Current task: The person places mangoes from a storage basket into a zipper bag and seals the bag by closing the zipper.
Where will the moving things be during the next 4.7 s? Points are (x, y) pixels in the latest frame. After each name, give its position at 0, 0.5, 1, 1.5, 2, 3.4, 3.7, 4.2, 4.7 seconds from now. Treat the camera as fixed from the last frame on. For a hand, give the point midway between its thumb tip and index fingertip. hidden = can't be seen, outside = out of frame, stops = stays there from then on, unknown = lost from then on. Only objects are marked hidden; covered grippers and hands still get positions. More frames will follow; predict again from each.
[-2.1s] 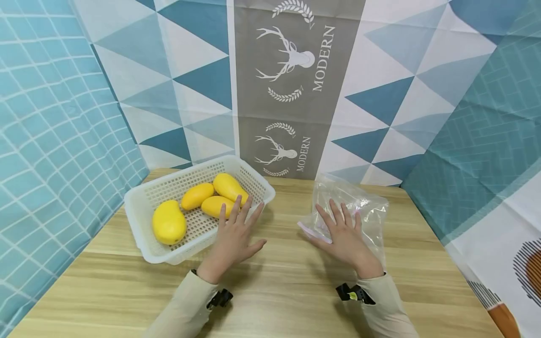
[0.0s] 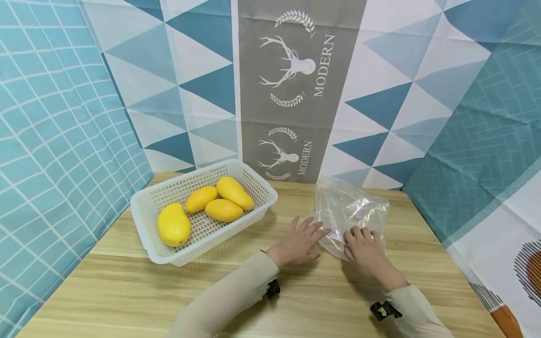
clear plastic zipper bag: (351, 220) (346, 222) (337, 222) (334, 223) (332, 226) (325, 230) stops
left hand: (322, 243) (321, 235) (316, 225) (324, 240) (323, 257) (311, 244) (311, 244) (309, 247) (300, 251)
right hand: (344, 246) (344, 231) (342, 216) (342, 216) (337, 216) (315, 224) (316, 230) (327, 232) (337, 225)

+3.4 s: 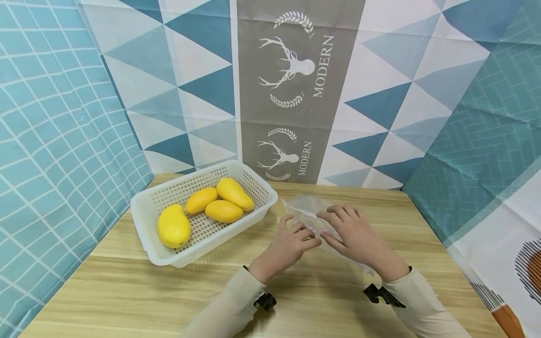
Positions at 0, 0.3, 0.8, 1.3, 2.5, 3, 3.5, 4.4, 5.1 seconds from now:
clear plastic zipper bag: (325, 230) (325, 231) (325, 233) (326, 234) (324, 237) (323, 241) stops
left hand: (312, 244) (311, 245) (309, 248) (301, 252) (279, 252) (272, 251) (273, 249) (282, 243) (241, 194)
right hand: (315, 225) (316, 231) (327, 233) (337, 226) (341, 233) (335, 237) stops

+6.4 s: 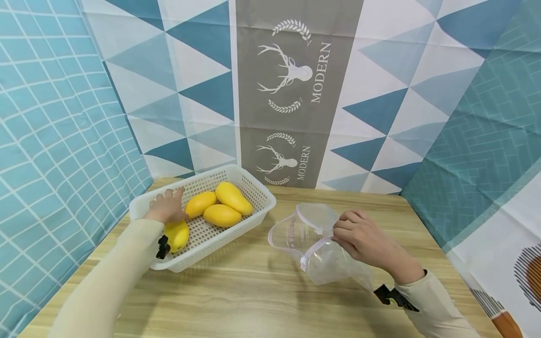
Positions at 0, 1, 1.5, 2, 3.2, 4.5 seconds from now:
large plump yellow mango: (173, 231) (174, 228) (174, 218) (177, 203) (229, 187) (275, 234)
left hand: (179, 203) (179, 212) (180, 204) (183, 191) (232, 185) (278, 244)

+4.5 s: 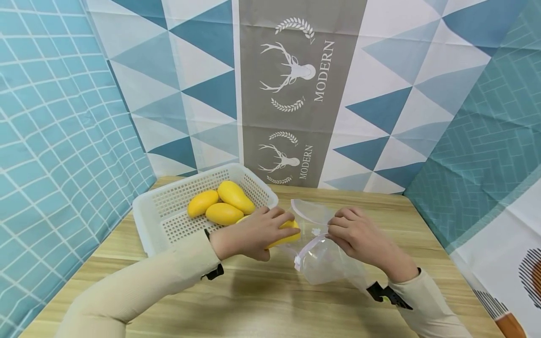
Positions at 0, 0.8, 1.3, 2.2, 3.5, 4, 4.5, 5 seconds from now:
large plump yellow mango: (277, 233) (270, 236) (282, 248) (314, 254) (318, 250) stops
left hand: (280, 243) (279, 260) (284, 261) (273, 249) (250, 195) (232, 188) (219, 191) (214, 200)

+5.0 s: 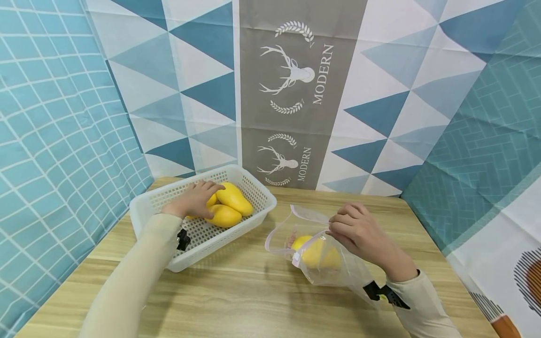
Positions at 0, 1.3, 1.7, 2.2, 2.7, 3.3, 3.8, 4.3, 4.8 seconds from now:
oval orange-yellow mango: (223, 216) (225, 217) (223, 216) (222, 215) (221, 209) (222, 197) (224, 191) (232, 189) (239, 193)
left hand: (212, 202) (215, 217) (213, 217) (212, 218) (210, 212) (209, 200) (212, 194) (219, 191) (226, 196)

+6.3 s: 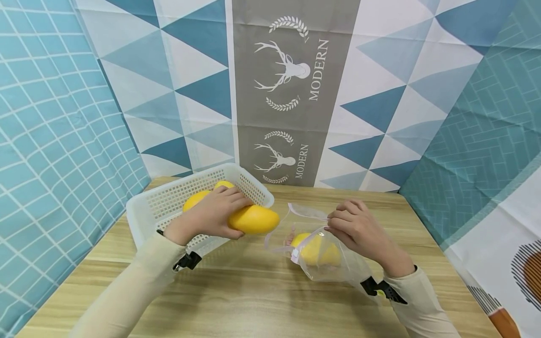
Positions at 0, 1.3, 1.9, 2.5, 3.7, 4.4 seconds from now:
oval orange-yellow mango: (253, 220) (277, 238) (286, 243) (294, 243) (300, 240) (299, 235)
left hand: (243, 221) (267, 239) (281, 245) (291, 246) (287, 238) (280, 223)

